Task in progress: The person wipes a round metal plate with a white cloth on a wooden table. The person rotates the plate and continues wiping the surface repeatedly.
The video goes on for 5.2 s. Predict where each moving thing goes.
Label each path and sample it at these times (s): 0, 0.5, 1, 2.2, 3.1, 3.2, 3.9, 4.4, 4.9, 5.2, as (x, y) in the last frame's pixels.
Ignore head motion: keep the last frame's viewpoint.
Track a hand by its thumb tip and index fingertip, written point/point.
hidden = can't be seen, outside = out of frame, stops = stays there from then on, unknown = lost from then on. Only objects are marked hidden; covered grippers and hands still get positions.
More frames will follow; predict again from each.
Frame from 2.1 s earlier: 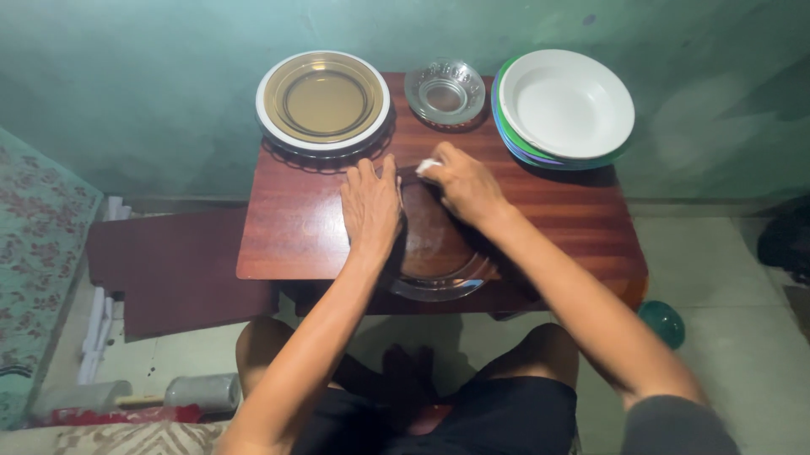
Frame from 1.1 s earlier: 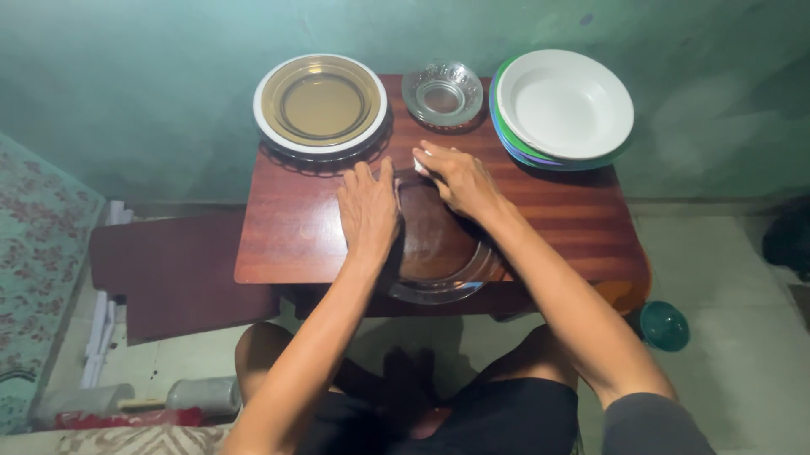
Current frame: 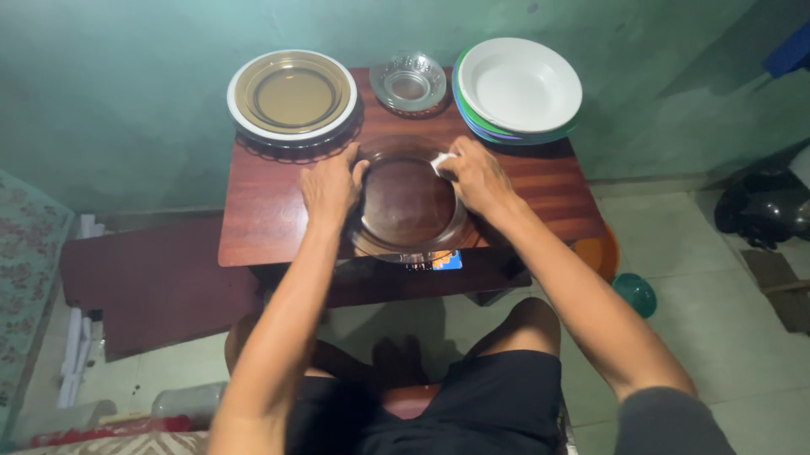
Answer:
small white cloth: (443, 162) (432, 224) (445, 205) (452, 190) (402, 128) (408, 119) (437, 115) (465, 98) (429, 130) (407, 133)
left hand: (365, 161)/(359, 147) (356, 160)/(349, 148) (356, 164)/(350, 152) (346, 166)/(348, 159) (376, 155)/(355, 143) (378, 156)/(358, 146) (376, 155)/(358, 145) (376, 155)/(358, 146) (381, 157)/(363, 147) (386, 155)/(369, 145)
right hand: (449, 178)/(444, 173) (444, 235)/(441, 231) (457, 215)/(449, 209) (458, 197)/(455, 192) (425, 119)/(390, 117) (425, 111)/(395, 80) (471, 121)/(450, 119) (476, 105)/(487, 63) (450, 133)/(438, 133) (407, 128)/(401, 115)

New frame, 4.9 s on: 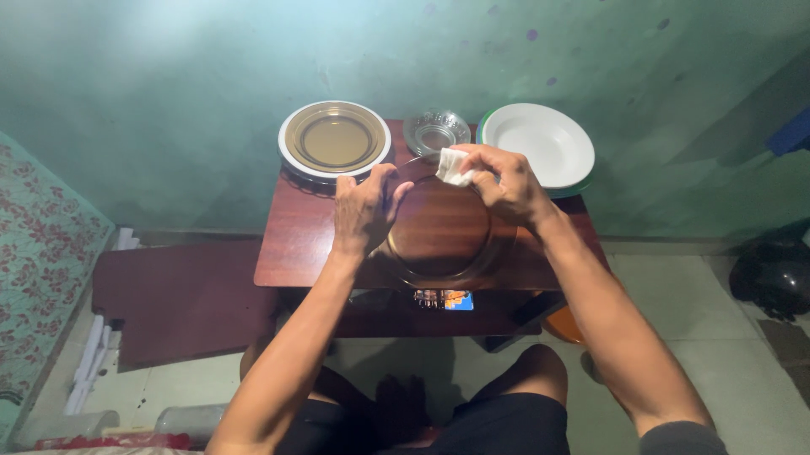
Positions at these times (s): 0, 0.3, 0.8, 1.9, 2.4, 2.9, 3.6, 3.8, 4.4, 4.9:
brown tinted glass plate: (439, 222) (440, 223) (434, 219) (428, 233) (438, 217) (437, 228) (438, 243) (433, 241) (429, 224) (432, 247)
small white cloth: (454, 167) (435, 168) (473, 173) (474, 182) (475, 176) (463, 188) (467, 201) (465, 182) (479, 179) (469, 191)
left hand: (410, 187)/(394, 177) (414, 186)/(400, 176) (399, 186)/(382, 179) (400, 194)/(390, 207) (396, 187)/(381, 188) (395, 198)/(375, 190) (413, 200)/(392, 191) (421, 182)/(399, 180) (410, 178)/(389, 174) (408, 198)/(392, 200)
right hand: (473, 171)/(462, 170) (436, 163)/(431, 152) (468, 168)/(473, 175) (458, 187)/(468, 198) (477, 173)/(488, 181) (463, 187)/(477, 191) (468, 198)/(477, 201) (463, 175)/(468, 175) (475, 177)/(475, 180) (462, 190)/(461, 193)

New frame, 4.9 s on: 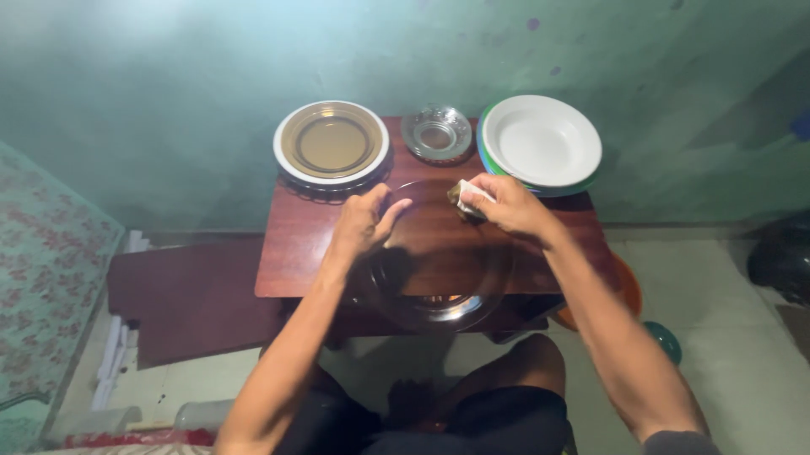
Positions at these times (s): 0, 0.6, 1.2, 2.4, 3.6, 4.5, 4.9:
brown tinted glass plate: (433, 254) (389, 178) (429, 212) (437, 207) (432, 177) (431, 219) (423, 181)
small white cloth: (471, 196) (458, 177) (483, 157) (497, 176) (501, 159) (458, 157) (485, 134)
left hand: (408, 205)/(392, 207) (330, 187)/(330, 202) (408, 169)/(396, 170) (405, 171)/(394, 187) (385, 155)/(385, 171) (404, 183)/(397, 188) (368, 161)/(372, 176)
right hand: (463, 195)/(463, 197) (444, 174)/(445, 175) (476, 156)/(474, 161) (490, 173)/(491, 176) (495, 156)/(510, 163) (453, 165)/(457, 159) (468, 143)/(476, 135)

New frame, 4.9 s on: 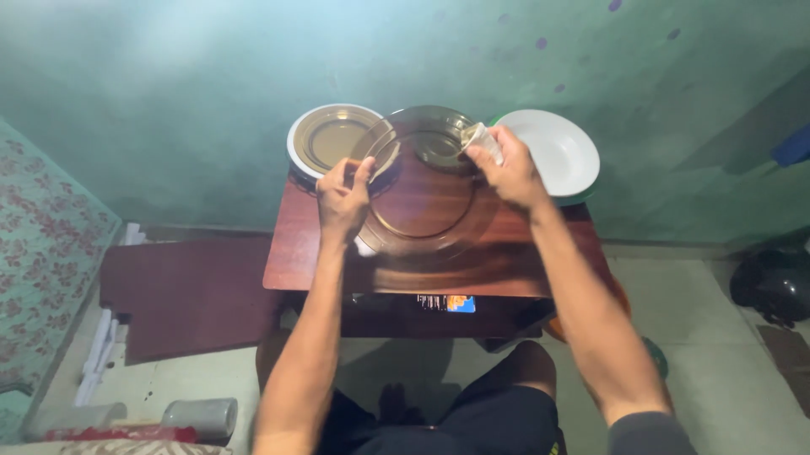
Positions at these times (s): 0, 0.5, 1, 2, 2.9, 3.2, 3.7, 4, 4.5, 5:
brown tinted glass plate: (421, 182) (442, 230) (430, 194) (429, 180) (441, 178) (430, 157) (445, 222) (426, 170) (437, 206) (427, 192)
small white cloth: (481, 142) (451, 160) (493, 162) (494, 159) (502, 143) (501, 162) (475, 155) (496, 148) (486, 152) (488, 163)
left hand: (371, 160)/(374, 174) (433, 176)/(419, 171) (394, 154)/(383, 172) (371, 161)/(371, 177) (396, 148)/(398, 172) (370, 159)/(381, 176) (427, 174)/(415, 193) (371, 135)/(375, 160) (409, 172)/(399, 197) (391, 157)/(389, 187)
right hand: (465, 149)/(473, 142) (449, 178)/(446, 168) (481, 166)/(486, 172) (469, 159)/(473, 172) (472, 144)/(483, 157) (490, 149)/(490, 166) (460, 169)/(473, 175) (481, 148)/(481, 162) (454, 159)/(474, 173) (467, 158)/(479, 169)

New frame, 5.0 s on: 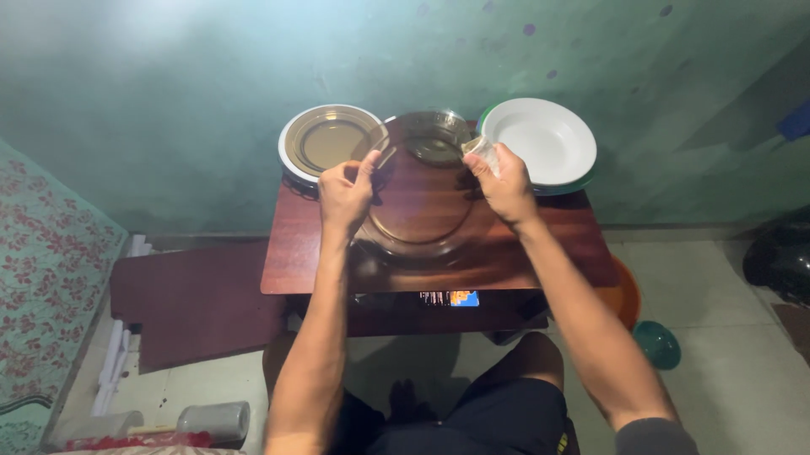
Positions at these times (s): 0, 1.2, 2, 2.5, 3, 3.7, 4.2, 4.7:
brown tinted glass plate: (421, 186) (429, 219) (429, 232) (429, 223) (428, 219) (426, 220) (427, 215) (434, 218)
small white cloth: (481, 153) (498, 188) (465, 191) (441, 195) (434, 178) (440, 183) (439, 178) (436, 171)
left hand: (383, 153)/(383, 183) (393, 185)/(391, 208) (387, 200)/(367, 204) (383, 199)/(373, 188) (374, 195)/(376, 190) (371, 193)/(375, 186) (371, 187)/(377, 181) (377, 199)/(376, 184)
right hand: (460, 150)/(473, 160) (493, 185)/(492, 192) (467, 205)/(464, 186) (442, 210)/(433, 200) (437, 193)/(440, 181) (448, 192)/(451, 191) (444, 187)/(448, 185) (439, 179)/(441, 165)

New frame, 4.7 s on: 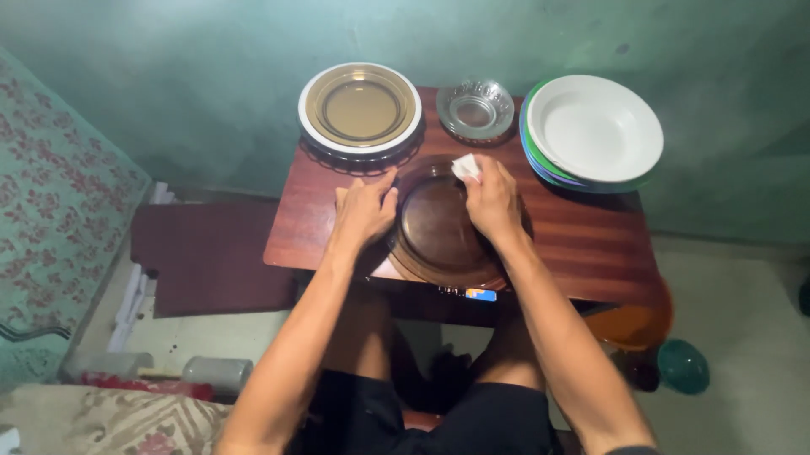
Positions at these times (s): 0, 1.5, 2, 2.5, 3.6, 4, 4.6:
small white cloth: (466, 167) (495, 201) (416, 211) (479, 179) (414, 173) (408, 188) (453, 177)
left hand: (394, 191)/(396, 172) (396, 183)/(404, 167) (397, 186)/(404, 170) (412, 186)/(390, 163) (417, 189)/(400, 164) (400, 180)/(401, 173) (399, 184)/(407, 173)
right hand: (468, 177)/(474, 161) (504, 211)/(507, 203) (426, 222)/(426, 213) (484, 187)/(479, 171) (418, 175)/(418, 168) (417, 191)/(416, 184) (461, 179)/(463, 175)

